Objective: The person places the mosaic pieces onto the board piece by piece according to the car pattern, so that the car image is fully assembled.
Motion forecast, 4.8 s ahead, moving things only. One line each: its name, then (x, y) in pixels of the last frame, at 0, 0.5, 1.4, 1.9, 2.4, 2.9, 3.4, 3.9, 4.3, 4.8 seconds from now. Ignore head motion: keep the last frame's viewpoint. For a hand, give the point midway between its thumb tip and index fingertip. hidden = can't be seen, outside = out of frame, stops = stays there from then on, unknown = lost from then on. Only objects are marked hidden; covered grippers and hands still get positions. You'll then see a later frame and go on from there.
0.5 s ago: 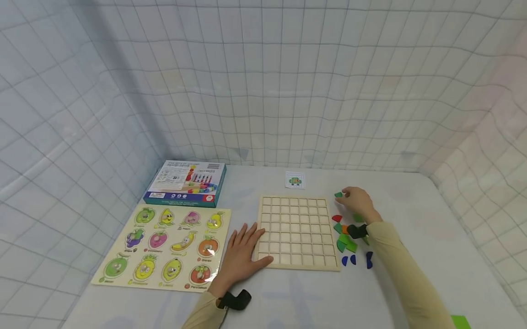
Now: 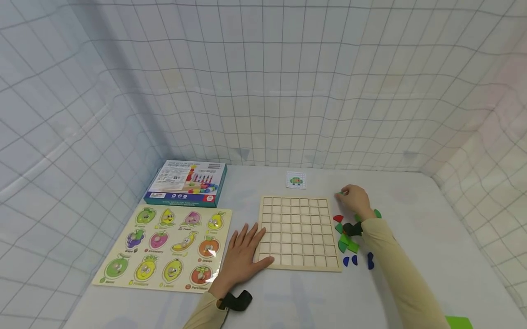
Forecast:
dark green quarter-circle tile: (339, 194) (340, 194) (339, 199) (338, 198) (314, 201) (291, 214) (286, 218) stops
right hand: (331, 194) (332, 195) (333, 201) (331, 200) (307, 202) (285, 213) (280, 216) stops

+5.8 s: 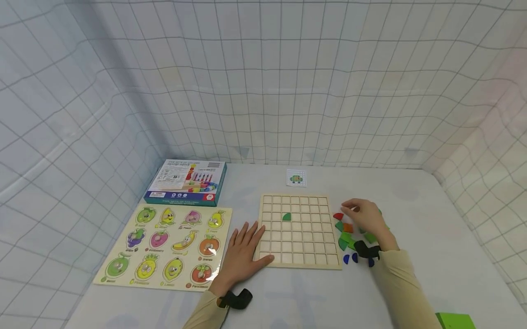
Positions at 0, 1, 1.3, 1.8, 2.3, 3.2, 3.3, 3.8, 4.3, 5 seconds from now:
light green square tile: (360, 216) (360, 216) (358, 217) (356, 216) (352, 218) (307, 216) (304, 216) (297, 216) stops
right hand: (333, 208) (349, 217) (348, 219) (346, 219) (344, 217) (301, 216) (298, 216) (290, 217) stops

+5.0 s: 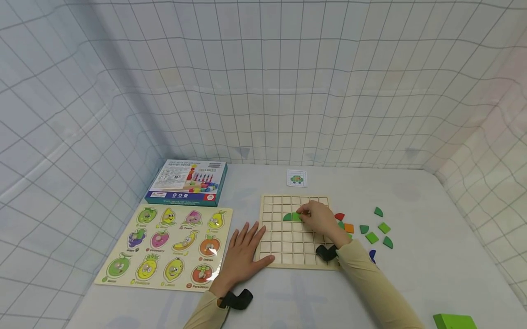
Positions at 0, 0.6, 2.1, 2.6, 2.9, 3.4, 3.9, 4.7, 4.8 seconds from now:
dark green quarter-circle tile: (378, 211) (378, 211) (378, 211) (377, 212) (377, 211) (376, 210) (379, 211) (369, 212) (366, 213)
right hand: (289, 216) (289, 217) (371, 205) (374, 211) (372, 212) (368, 213) (368, 214) (360, 215) (357, 215)

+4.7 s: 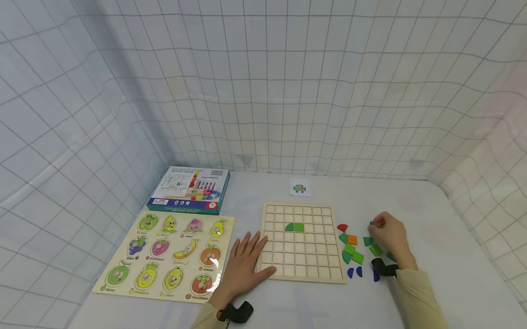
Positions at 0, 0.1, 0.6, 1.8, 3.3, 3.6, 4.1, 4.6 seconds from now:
dark green quarter-circle tile: (373, 223) (370, 223) (342, 223) (310, 227) stops
right hand: (364, 225) (361, 225) (332, 224) (302, 226) (302, 228) (303, 230) (329, 228) (349, 240)

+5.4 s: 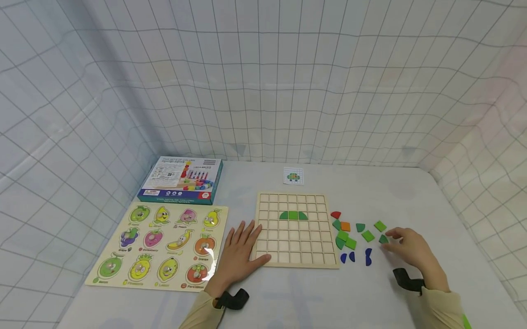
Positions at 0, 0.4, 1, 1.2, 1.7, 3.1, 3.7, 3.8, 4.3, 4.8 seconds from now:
dark green quarter-circle tile: (384, 239) (383, 239) (381, 237) (381, 238) (384, 239) (328, 224) (292, 225) (288, 225) (277, 224) (274, 225)
right hand: (375, 241) (375, 242) (375, 241) (374, 241) (374, 242) (322, 227) (286, 224) (283, 224) (271, 222) (266, 222)

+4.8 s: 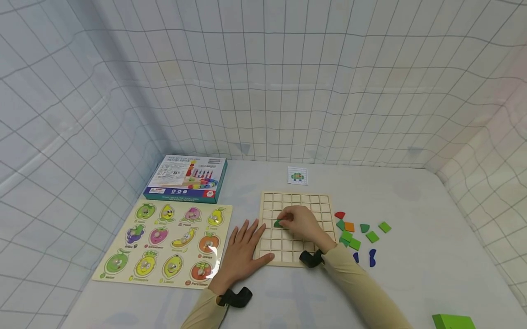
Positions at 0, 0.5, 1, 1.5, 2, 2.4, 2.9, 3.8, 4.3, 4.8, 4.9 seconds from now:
right hand: (270, 221) (270, 222) (269, 222) (276, 223) (332, 215) (369, 218) (373, 226) (373, 230) (373, 231) (367, 229) (364, 227)

